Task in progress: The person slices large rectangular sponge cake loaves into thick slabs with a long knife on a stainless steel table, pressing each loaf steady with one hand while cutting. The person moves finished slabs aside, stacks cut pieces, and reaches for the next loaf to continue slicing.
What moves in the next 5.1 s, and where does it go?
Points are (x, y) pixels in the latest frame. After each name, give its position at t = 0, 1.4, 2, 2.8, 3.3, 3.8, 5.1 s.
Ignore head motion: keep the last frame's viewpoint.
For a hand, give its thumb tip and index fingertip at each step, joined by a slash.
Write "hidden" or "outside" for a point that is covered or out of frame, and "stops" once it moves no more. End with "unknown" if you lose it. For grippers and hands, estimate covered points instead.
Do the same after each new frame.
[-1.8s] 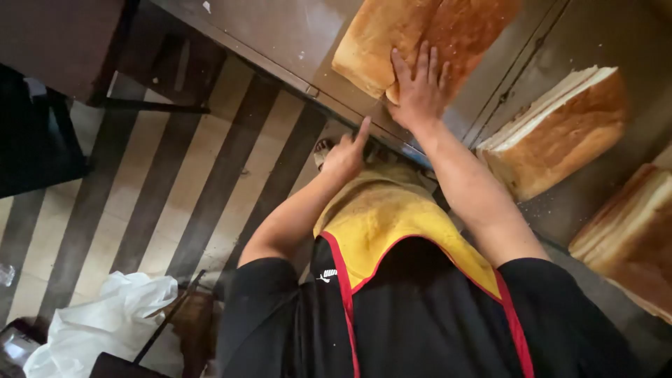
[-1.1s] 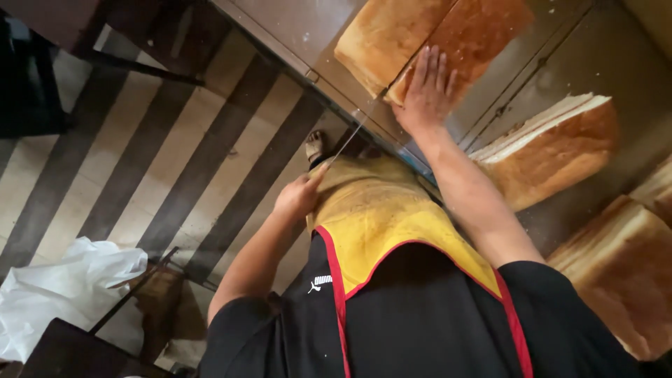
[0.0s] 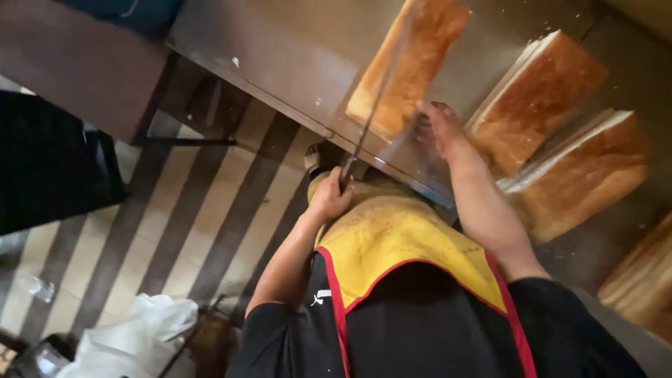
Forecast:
long serrated knife with dark handle: (378, 97) (407, 83) (421, 69) (430, 54) (385, 102) (393, 90) (397, 85)
left hand: (352, 189)/(349, 178) (367, 151)/(369, 119) (381, 131)/(392, 95) (387, 114)/(406, 78) (344, 166)/(352, 137) (360, 134)/(380, 99) (377, 123)/(394, 86)
right hand: (421, 103)/(421, 106) (429, 65)/(454, 29) (430, 65)/(459, 26) (429, 64)/(461, 25) (412, 62)/(421, 21) (407, 60)/(402, 30) (403, 68)/(401, 33)

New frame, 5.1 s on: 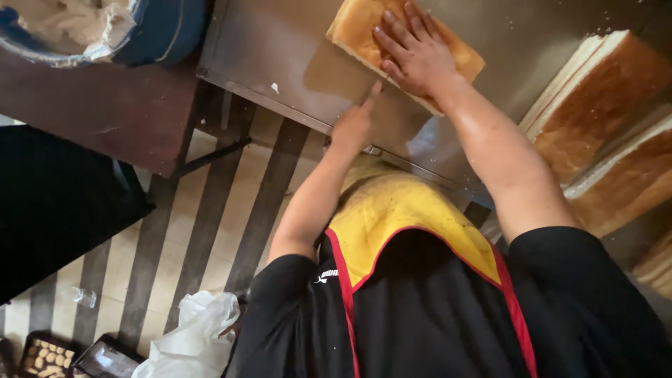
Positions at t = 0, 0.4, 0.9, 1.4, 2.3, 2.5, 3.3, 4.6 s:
long serrated knife with dark handle: (383, 81) (352, 118) (357, 110) (355, 110) (325, 56) (327, 25) (355, 24) (359, 90)
square golden sponge cake block: (362, 26) (362, 26) (362, 26) (362, 26) hidden hidden (366, 73) (364, 64)
left hand: (368, 121)/(380, 82) (326, 170)/(334, 140) (329, 162)/(340, 129) (332, 153)/(342, 125) (332, 145)/(326, 141) (341, 112)/(330, 95) (357, 102)/(356, 87) (328, 169)/(327, 141)
right hand: (383, 63)/(377, 29) (384, 64)/(375, 30) (382, 56)/(373, 27) (375, 107)/(366, 95) unknown

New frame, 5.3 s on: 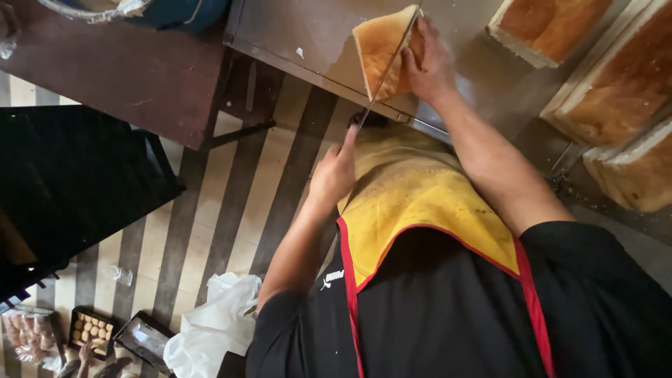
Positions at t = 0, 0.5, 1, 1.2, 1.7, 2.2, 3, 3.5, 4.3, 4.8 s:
long serrated knife with dark handle: (391, 65) (397, 52) (388, 68) (395, 68) (368, 129) (382, 114) (376, 116) (381, 107) (383, 109) (376, 111)
square golden sponge cake block: (386, 53) (390, 52) (386, 56) (392, 57) (392, 62) (395, 66) (403, 51) (405, 45) (411, 39) (409, 40)
left hand: (351, 159)/(352, 127) (366, 131)/(370, 91) (356, 158)/(357, 125) (372, 136)/(372, 102) (351, 193)/(347, 162) (374, 149)/(373, 115) (352, 174)/(359, 142) (363, 154)/(370, 118) (363, 162)/(366, 134) (353, 166)/(356, 140)
right hand: (407, 51)/(420, 16) (406, 53)/(420, 15) (405, 54)/(419, 18) (405, 52)/(419, 16) (372, 83)/(363, 42) (376, 85)/(367, 47) (382, 69)/(375, 29) (387, 60)/(380, 18) (392, 56)/(384, 16) (390, 55)/(384, 15)

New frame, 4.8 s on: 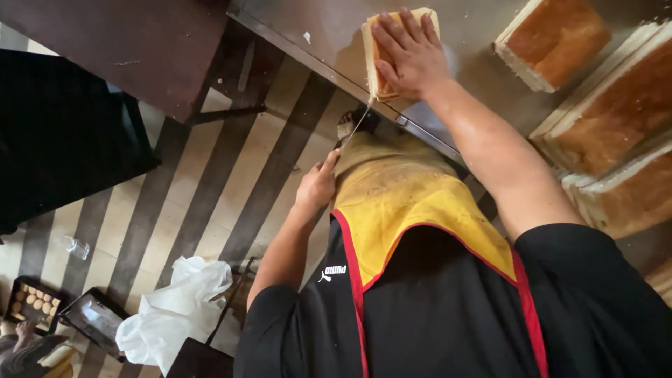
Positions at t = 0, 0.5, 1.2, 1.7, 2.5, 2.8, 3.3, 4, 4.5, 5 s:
long serrated knife with dark handle: (362, 118) (361, 114) (368, 128) (349, 39) (389, 25) (383, 36) stops
square golden sponge cake block: (400, 53) (400, 49) (397, 60) (371, 89) (427, 112) (424, 114) (424, 114) (424, 114) (420, 87) (417, 92)
blue bucket of cream: (108, 15) (108, 15) (108, 15) (108, 15) (108, 15) (108, 15) (131, 80) (90, 89) stops
left hand: (336, 169)/(341, 144) (331, 174)/(336, 150) (339, 181)/(340, 154) (343, 128)/(338, 113) (332, 112)/(324, 92) (234, 102)/(234, 94) (72, 82)/(103, 67) (79, 167)/(82, 153) (405, 77)/(393, 73) (408, 69)/(401, 66)
right hand: (380, 64)/(377, 23) (377, 66)/(373, 24) (420, 76)/(426, 67) (385, 117)/(389, 101) (433, 142)/(422, 141) (418, 165)/(425, 142) (442, 135)/(443, 112) (459, 133)/(460, 124) (447, 89)/(444, 83) (437, 78)/(431, 69)

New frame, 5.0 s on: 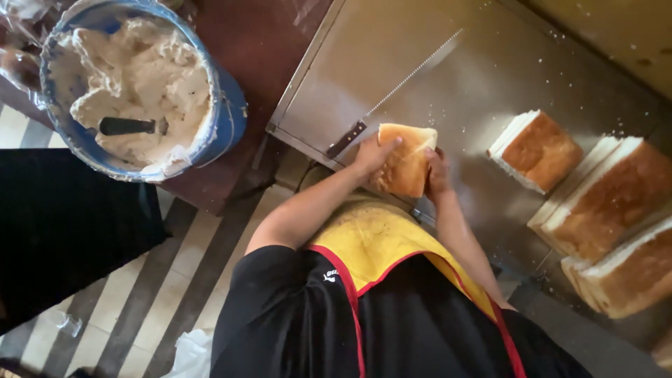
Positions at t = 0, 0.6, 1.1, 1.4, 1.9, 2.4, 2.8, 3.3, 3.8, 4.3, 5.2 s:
long serrated knife with dark handle: (397, 89) (397, 89) (397, 89) (397, 89) (397, 89) (397, 89) (355, 97) (354, 117) (396, 115) (362, 95) (385, 153)
square golden sponge cake block: (404, 160) (342, 39) outside outside outside outside outside hidden hidden hidden hidden
square browned sponge cake block: (536, 151) (536, 151) (536, 151) (536, 151) (536, 151) (536, 151) (487, 166) (438, 141) (395, 125) (403, 123) (406, 131)
left hand: (399, 138)/(393, 136) (329, 23)/(329, 17) outside outside outside (346, 65)/(333, 35) (316, 169)/(311, 142) (336, 194)/(326, 184) (371, 158)/(373, 133) (362, 150)/(361, 128) (337, 201)/(352, 177)
right hand: (424, 149)/(418, 142) (363, 12)/(350, 13) outside outside outside (450, 165)/(452, 156) (510, 183)/(517, 177) (458, 155)/(468, 138) (415, 142)/(435, 117) (428, 143)/(445, 123) (426, 140)/(458, 120)

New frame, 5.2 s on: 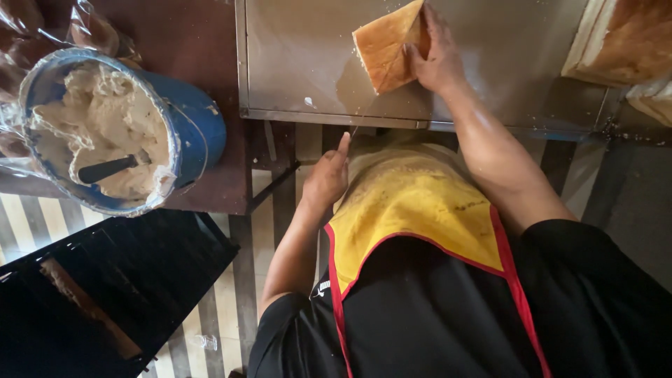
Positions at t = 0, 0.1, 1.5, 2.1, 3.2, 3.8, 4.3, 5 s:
long serrated knife with dark handle: (380, 84) (380, 84) (391, 74) (378, 100) (394, 84) (399, 80) (397, 85) (383, 98)
square browned sponge cake block: (392, 46) (391, 46) (395, 47) (405, 42) (414, 39) (423, 34) (420, 35) (411, 37)
left hand: (347, 161)/(347, 132) (345, 161)/(347, 131) (354, 167)/(358, 134) (361, 151)/(371, 113) (381, 119)/(392, 79) (387, 116)/(394, 79) (389, 123)/(393, 88) (367, 148)/(373, 112)
right hand: (407, 47)/(429, 2) (407, 47)/(429, 2) (410, 46)/(427, 6) (389, 56)/(384, 16) (394, 51)/(393, 8) (401, 45)/(400, 4) (402, 44)/(398, 4) (397, 43)/(392, 4)

